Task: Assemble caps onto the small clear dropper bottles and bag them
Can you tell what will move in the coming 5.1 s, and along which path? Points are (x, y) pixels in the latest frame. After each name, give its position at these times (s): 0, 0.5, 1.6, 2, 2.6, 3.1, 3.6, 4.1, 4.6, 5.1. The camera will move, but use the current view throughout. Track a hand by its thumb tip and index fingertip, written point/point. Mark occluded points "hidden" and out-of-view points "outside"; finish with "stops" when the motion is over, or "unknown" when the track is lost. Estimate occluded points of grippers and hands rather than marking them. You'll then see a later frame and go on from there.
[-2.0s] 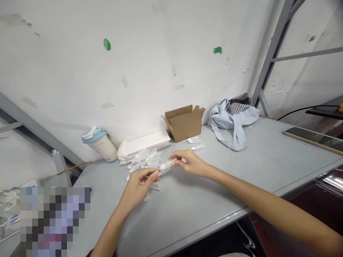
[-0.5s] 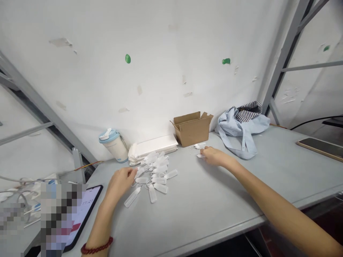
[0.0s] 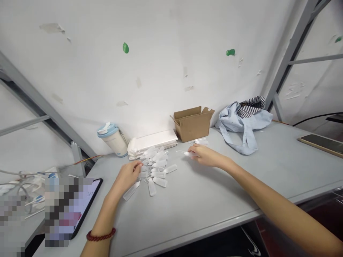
small clear dropper bottle: (190, 153) (180, 163) (175, 167) (175, 167) (175, 167) (175, 168) (175, 171) (175, 172) (175, 172) (174, 168)
left hand: (141, 164)/(143, 170) (163, 166)/(165, 163) (166, 163)/(167, 171) (167, 164)/(168, 172) (167, 165)/(168, 173) (168, 167)/(167, 178) (169, 169)/(167, 180) (170, 169)/(169, 180) (170, 168)/(169, 178) (166, 163)/(168, 172)
right hand: (194, 156)/(189, 155) (184, 166)/(177, 163) (180, 169)/(173, 165) (180, 168)/(174, 165) (181, 168)/(174, 165) (181, 170)/(173, 168) (181, 173)/(173, 171) (181, 174)/(173, 173) (179, 173)/(173, 172) (177, 171)/(172, 167)

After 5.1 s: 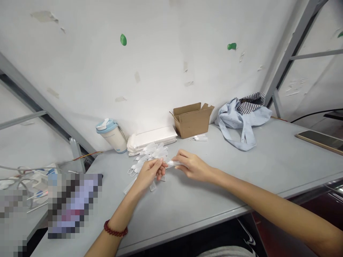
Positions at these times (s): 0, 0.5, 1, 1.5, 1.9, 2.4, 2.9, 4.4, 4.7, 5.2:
small clear dropper bottle: (174, 163) (174, 167) (146, 152) (142, 164) (142, 163) hidden hidden hidden hidden hidden
small clear dropper bottle: (202, 138) (202, 138) (201, 138) (200, 138) (199, 140) (191, 142) (179, 154) (174, 161) stops
left hand: (166, 158)/(168, 168) (170, 165)/(167, 174) (143, 152)/(142, 158) (139, 160)/(135, 166) (133, 158)/(130, 167) (138, 155)/(137, 163) (162, 159)/(165, 161) (166, 165)/(167, 168) (166, 165)/(167, 168) (168, 166)/(169, 170)
right hand: (177, 166)/(171, 163) (177, 169)/(172, 167) (186, 146)/(184, 146) (202, 139)/(197, 136) (202, 142)/(197, 138) (197, 143)/(192, 141) (180, 152)/(175, 153) (176, 160)/(171, 161) stops

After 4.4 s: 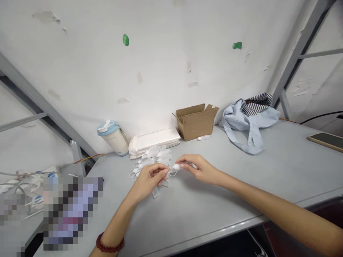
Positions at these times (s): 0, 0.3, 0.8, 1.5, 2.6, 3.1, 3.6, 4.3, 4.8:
small clear dropper bottle: (179, 166) (179, 166) (180, 168) (179, 173) (179, 171) (178, 167) (180, 167) (180, 167) (144, 150)
left hand: (170, 170)/(171, 173) (169, 169)/(171, 173) (172, 171)/(173, 175) (174, 175)/(174, 181) (175, 173)/(174, 180) (167, 164)/(170, 173) (172, 168)/(171, 176) (172, 168)/(171, 174) (135, 154)/(134, 157)
right hand: (181, 164)/(175, 166) (181, 164)/(175, 166) (182, 166)/(176, 168) (183, 170)/(176, 173) (182, 169)/(176, 172) (180, 166)/(175, 165) (181, 165)/(177, 166) (181, 166)/(177, 167) (185, 156)/(183, 154)

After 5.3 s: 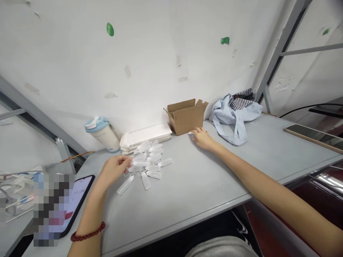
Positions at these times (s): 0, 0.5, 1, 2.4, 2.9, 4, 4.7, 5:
small clear dropper bottle: (193, 132) (195, 135) (174, 154) (169, 162) (169, 163) (169, 164) (170, 160) (170, 160)
left hand: (135, 158)/(132, 165) (131, 157)/(129, 163) (152, 160)/(152, 159) (162, 163)/(162, 170) (164, 164)/(163, 171) (165, 165)/(164, 173) (163, 162)/(163, 167) (163, 162)/(163, 167)
right hand: (194, 138)/(191, 132) (196, 137)/(194, 135) (173, 157)/(172, 155) (171, 165)/(168, 163) (170, 167)/(167, 164) (170, 167)/(167, 164) (170, 164)/(167, 160) (170, 162)/(167, 160)

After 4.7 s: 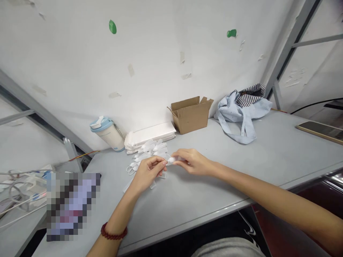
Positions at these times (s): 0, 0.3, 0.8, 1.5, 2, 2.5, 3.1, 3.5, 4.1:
small clear dropper bottle: (174, 160) (175, 159) (174, 159) (174, 161) (134, 145) (128, 144) (114, 174) stops
long white packaging bag: (151, 132) (151, 132) (151, 132) (151, 132) (151, 132) (151, 132) (149, 133) (150, 133) (159, 138)
left hand: (167, 162)/(168, 167) (167, 161)/(168, 166) (166, 161)/(166, 167) (167, 161)/(168, 166) (126, 147)/(127, 149) (127, 147)/(122, 142) (157, 160)/(160, 162) (145, 149)/(147, 152) (131, 152)/(131, 153)
right hand: (174, 163)/(171, 160) (174, 162)/(172, 160) (174, 163)/(171, 160) (175, 165)/(172, 161) (177, 160)/(172, 156) (178, 159)/(173, 157) (166, 132)/(165, 134) (169, 132)/(168, 134) (184, 141)/(183, 145)

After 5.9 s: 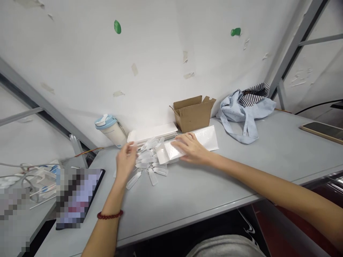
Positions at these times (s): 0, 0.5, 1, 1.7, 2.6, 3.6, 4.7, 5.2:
small clear dropper bottle: (117, 170) (117, 170) (117, 170) (117, 170) (119, 166) (163, 150) hidden hidden
small clear dropper bottle: hidden (133, 150) (140, 146) (147, 147) hidden hidden hidden hidden
long white packaging bag: (189, 144) (194, 147) (195, 147) (195, 148) (196, 147) (194, 148) (194, 148) (197, 143)
left hand: (138, 147)/(137, 144) (129, 145)/(131, 146) (146, 145)/(135, 143) (148, 147)/(140, 149) (122, 167)/(118, 163) (160, 150)/(155, 152) (162, 151)/(170, 154) (160, 162)/(163, 161)
right hand: (180, 154)/(172, 146) (181, 157)/(176, 145) (179, 154)/(176, 143) (178, 155)/(175, 144) (180, 151)/(178, 142) (177, 155)/(174, 144) (177, 156)/(174, 146) (182, 148)/(179, 138)

